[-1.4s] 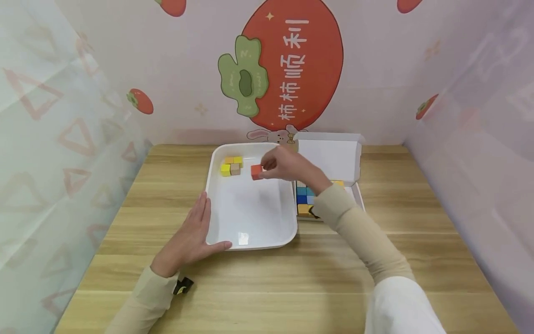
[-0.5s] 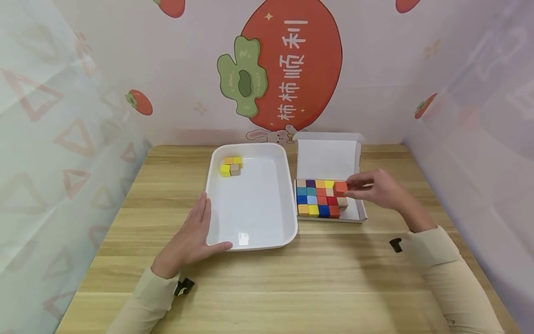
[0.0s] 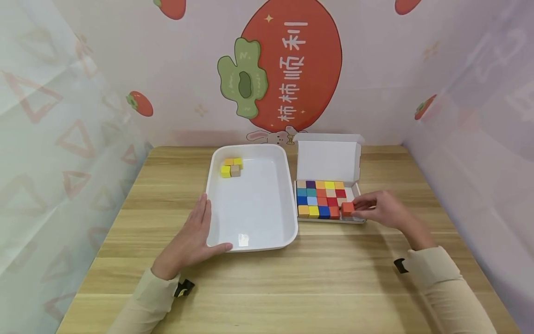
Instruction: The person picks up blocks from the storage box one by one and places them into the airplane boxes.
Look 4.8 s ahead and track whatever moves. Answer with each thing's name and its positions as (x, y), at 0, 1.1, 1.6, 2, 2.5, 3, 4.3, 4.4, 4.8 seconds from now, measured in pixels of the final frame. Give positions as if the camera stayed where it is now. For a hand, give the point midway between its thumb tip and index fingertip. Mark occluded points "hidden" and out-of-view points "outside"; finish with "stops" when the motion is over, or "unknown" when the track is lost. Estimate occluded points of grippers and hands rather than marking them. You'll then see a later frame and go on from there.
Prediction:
yellow cube: (238, 161) (238, 161) (238, 161) (238, 161) (238, 161) (238, 161) (279, 159) (288, 159) (325, 170)
right hand: (355, 212) (345, 203) (287, 170) (252, 154) (243, 158) (239, 165) (281, 160) (290, 162) (329, 173)

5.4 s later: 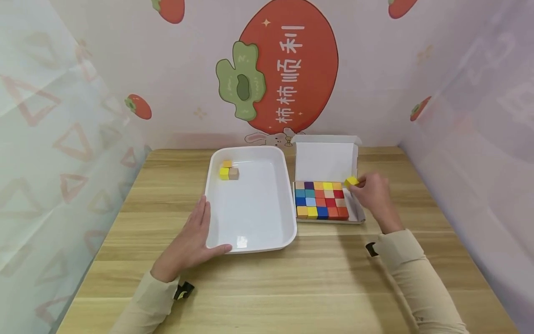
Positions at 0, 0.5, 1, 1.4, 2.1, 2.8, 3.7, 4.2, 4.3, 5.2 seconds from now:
plain wooden cube: (234, 173) (234, 173) (234, 173) (234, 173) (234, 173) (232, 173) (254, 172) (304, 176) (311, 176) (349, 193)
right hand: (354, 187) (348, 193) (354, 193) (324, 174) (252, 168) (231, 174) (253, 174) (303, 180) (311, 180) (351, 195)

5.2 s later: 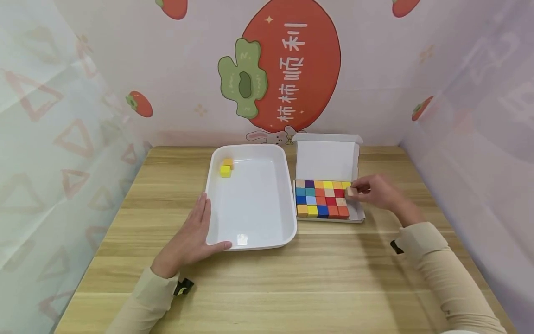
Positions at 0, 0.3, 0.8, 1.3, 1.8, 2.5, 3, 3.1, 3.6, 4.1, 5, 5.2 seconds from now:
yellow cube: (225, 171) (225, 171) (225, 171) (225, 171) (225, 171) (226, 170) (228, 161) (230, 156) (268, 160) (337, 175) (351, 202) (350, 201)
right hand: (352, 194) (349, 195) (348, 196) (295, 176) (240, 170) (227, 171) (230, 162) (233, 157) (271, 161) (341, 177) (356, 203) (355, 205)

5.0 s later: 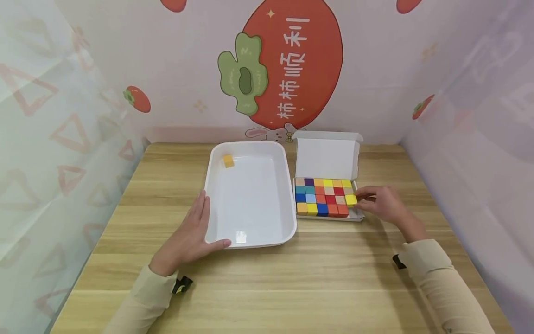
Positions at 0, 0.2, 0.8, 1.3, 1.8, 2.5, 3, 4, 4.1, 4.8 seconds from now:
light orange cube: (229, 161) (229, 161) (229, 161) (229, 161) (229, 161) (228, 161) (233, 154) (335, 170) (344, 175) (362, 208)
right hand: (356, 202) (355, 203) (332, 190) (264, 170) (231, 160) (229, 163) (234, 154) (337, 173) (345, 179) (361, 208)

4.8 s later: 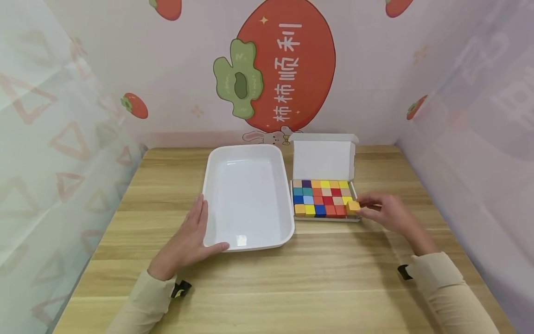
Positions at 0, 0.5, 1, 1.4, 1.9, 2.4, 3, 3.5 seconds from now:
light orange cube: (353, 208) (350, 209) (350, 207) (351, 195) stops
white cardboard mailer box: (325, 184) (325, 184) (325, 184) (325, 183) (324, 183) (328, 172) (337, 159) (340, 151)
right hand: (358, 208) (355, 212) (355, 211) (351, 211) (350, 207) (352, 198) (358, 186) (362, 174)

